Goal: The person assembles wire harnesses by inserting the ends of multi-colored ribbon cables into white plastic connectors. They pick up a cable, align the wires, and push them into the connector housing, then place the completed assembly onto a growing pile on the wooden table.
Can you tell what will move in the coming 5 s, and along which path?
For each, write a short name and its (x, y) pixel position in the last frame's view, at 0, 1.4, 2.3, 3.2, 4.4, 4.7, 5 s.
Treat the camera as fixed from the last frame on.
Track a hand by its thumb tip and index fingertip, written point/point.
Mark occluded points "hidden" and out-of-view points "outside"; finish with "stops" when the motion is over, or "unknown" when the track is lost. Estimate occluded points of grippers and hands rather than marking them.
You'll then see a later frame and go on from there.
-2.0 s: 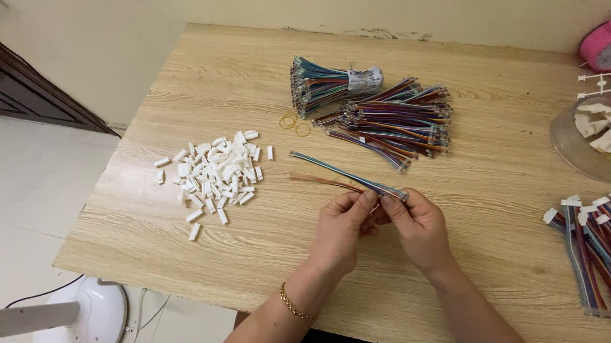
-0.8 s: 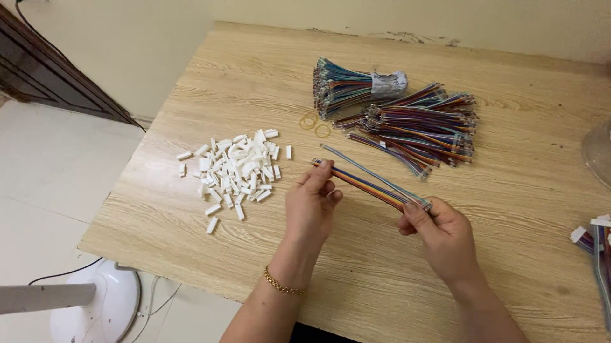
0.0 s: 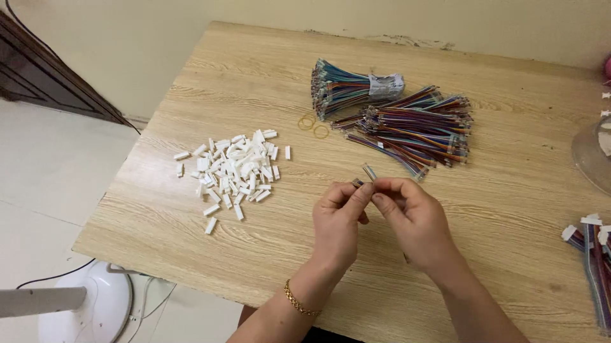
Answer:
multi-colored ribbon cable: (372, 183) (382, 194) (381, 195) (382, 204) (375, 200) stops
white plastic connector: (287, 152) (287, 152) (287, 152) (287, 152) (287, 152) (287, 152) (307, 168)
left hand: (367, 187)/(368, 197) (376, 196)/(377, 197) (375, 197)/(376, 200) (370, 194)/(375, 202) (353, 195)/(369, 193) (350, 197)/(367, 193) (299, 154)/(293, 148)
right hand: (378, 197)/(374, 186) (390, 203)/(382, 204) (388, 206)/(385, 208) (388, 210)/(387, 216) (380, 203)/(376, 209) (376, 202)/(371, 208) (379, 203)/(378, 211)

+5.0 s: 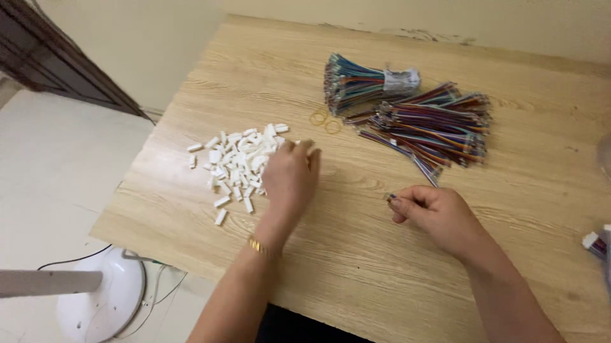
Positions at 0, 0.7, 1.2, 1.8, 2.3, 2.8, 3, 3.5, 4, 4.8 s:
multi-colored ribbon cable: (392, 198) (394, 194) (389, 206) (386, 216) (386, 218) (386, 218) (387, 218) (387, 217) (389, 217) (392, 219)
white plastic connector: (321, 164) (373, 208) (379, 212) (376, 210) (377, 209) (379, 210) (381, 210) (383, 208) (381, 208) (386, 209)
left hand: (316, 150)/(310, 144) (370, 213)/(374, 204) (368, 199)/(379, 198) (370, 202)/(383, 198) (371, 201)/(384, 199) (375, 205)/(384, 200) (377, 206)/(385, 199) (377, 207)/(386, 198) (373, 207)/(379, 200) (377, 213)/(384, 203)
right hand: (395, 202)/(393, 211) (399, 200)/(393, 206) (394, 211)/(388, 216) (392, 222)/(393, 232) (390, 224)/(395, 236) (391, 224)/(402, 237) (393, 224)/(402, 236) (395, 223)/(402, 234) (390, 221)/(398, 229) (398, 222)/(403, 233)

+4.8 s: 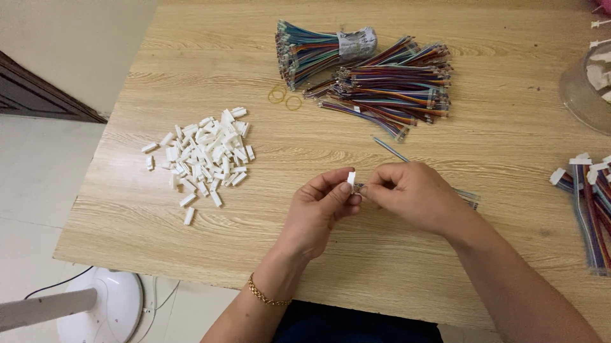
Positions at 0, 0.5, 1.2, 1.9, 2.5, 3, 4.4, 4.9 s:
multi-colored ribbon cable: (361, 189) (363, 189) (365, 189) (364, 191) (367, 188) (362, 187) (367, 190) (372, 183)
white plastic connector: (351, 180) (352, 183) (356, 183) (354, 185) (358, 184) (352, 180) (349, 181) (320, 176)
left hand: (346, 186)/(352, 174) (348, 189)/(355, 184) (353, 187)/(362, 185) (351, 190)/(361, 189) (357, 189)/(364, 187) (351, 186)/(357, 184) (348, 187)/(353, 184) (320, 179)/(327, 177)
right hand: (367, 190)/(374, 200) (367, 193)/(374, 198) (367, 192)/(370, 202) (370, 194)/(375, 195) (364, 194)/(369, 195) (361, 190)/(365, 195) (356, 198)/(362, 202) (397, 163)/(393, 147)

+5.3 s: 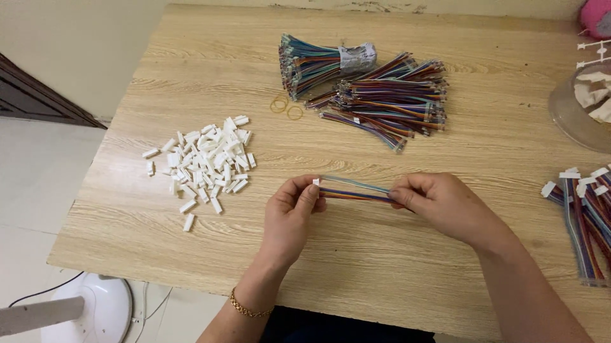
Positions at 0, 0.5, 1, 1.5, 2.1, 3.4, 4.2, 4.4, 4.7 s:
multi-colored ribbon cable: (368, 193) (367, 191) (357, 185) (374, 200) (367, 201) (373, 215) (377, 219) (380, 225) (380, 232)
white plastic connector: (317, 184) hidden hidden hidden hidden hidden hidden (349, 224) (351, 229)
left hand: (314, 186)/(321, 181) (363, 204)/(351, 183) (372, 193)/(373, 193) (334, 181)/(337, 185) (356, 186)/(359, 186) (353, 187)/(360, 186) (355, 191)/(362, 195) stops
right hand: (389, 192)/(391, 202) (386, 190)/(382, 197) (382, 194)/(379, 198) (408, 200)/(407, 211) (368, 190)/(362, 189) (372, 193)/(374, 197) (376, 200)/(377, 201) (372, 198)/(369, 196) (370, 197)/(371, 201)

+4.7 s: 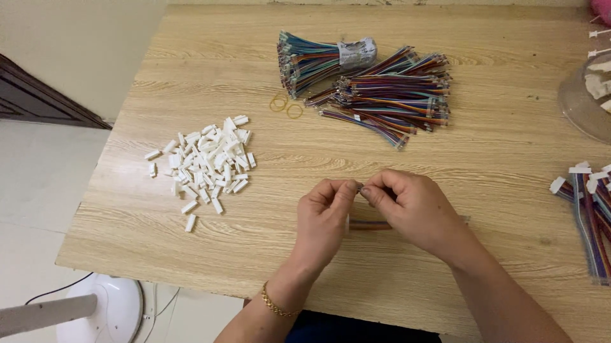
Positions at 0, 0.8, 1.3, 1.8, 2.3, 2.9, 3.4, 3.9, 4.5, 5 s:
multi-colored ribbon cable: (376, 225) (363, 202) (363, 202) (359, 198) (356, 198) (357, 198) (362, 203) (362, 204) (367, 203) (367, 204)
white plastic connector: (347, 223) (347, 197) (350, 198) (347, 194) (347, 195) (348, 196) stops

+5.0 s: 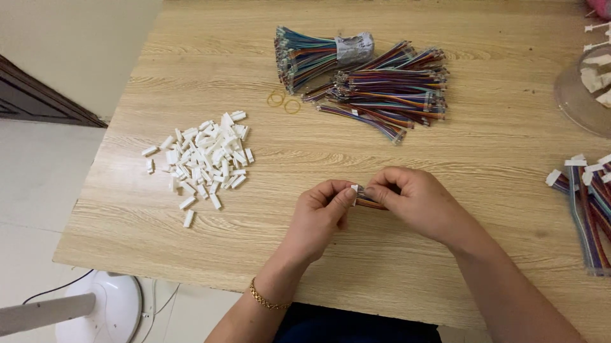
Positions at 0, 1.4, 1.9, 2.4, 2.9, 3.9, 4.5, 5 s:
multi-colored ribbon cable: (369, 201) (369, 204) (380, 211) (376, 210) (376, 210) (368, 207) stops
left hand: (352, 190)/(359, 192) (355, 194)/(359, 195) (354, 195)/(359, 202) (356, 197)/(361, 199) (357, 197)/(362, 200) (354, 198)/(359, 202) (358, 200)/(365, 203) (355, 196)/(360, 200)
right hand: (369, 191)/(370, 195) (367, 196)/(370, 196) (368, 195)/(369, 202) (366, 198)/(370, 201) (369, 197)/(372, 201) (371, 203)/(372, 203) stops

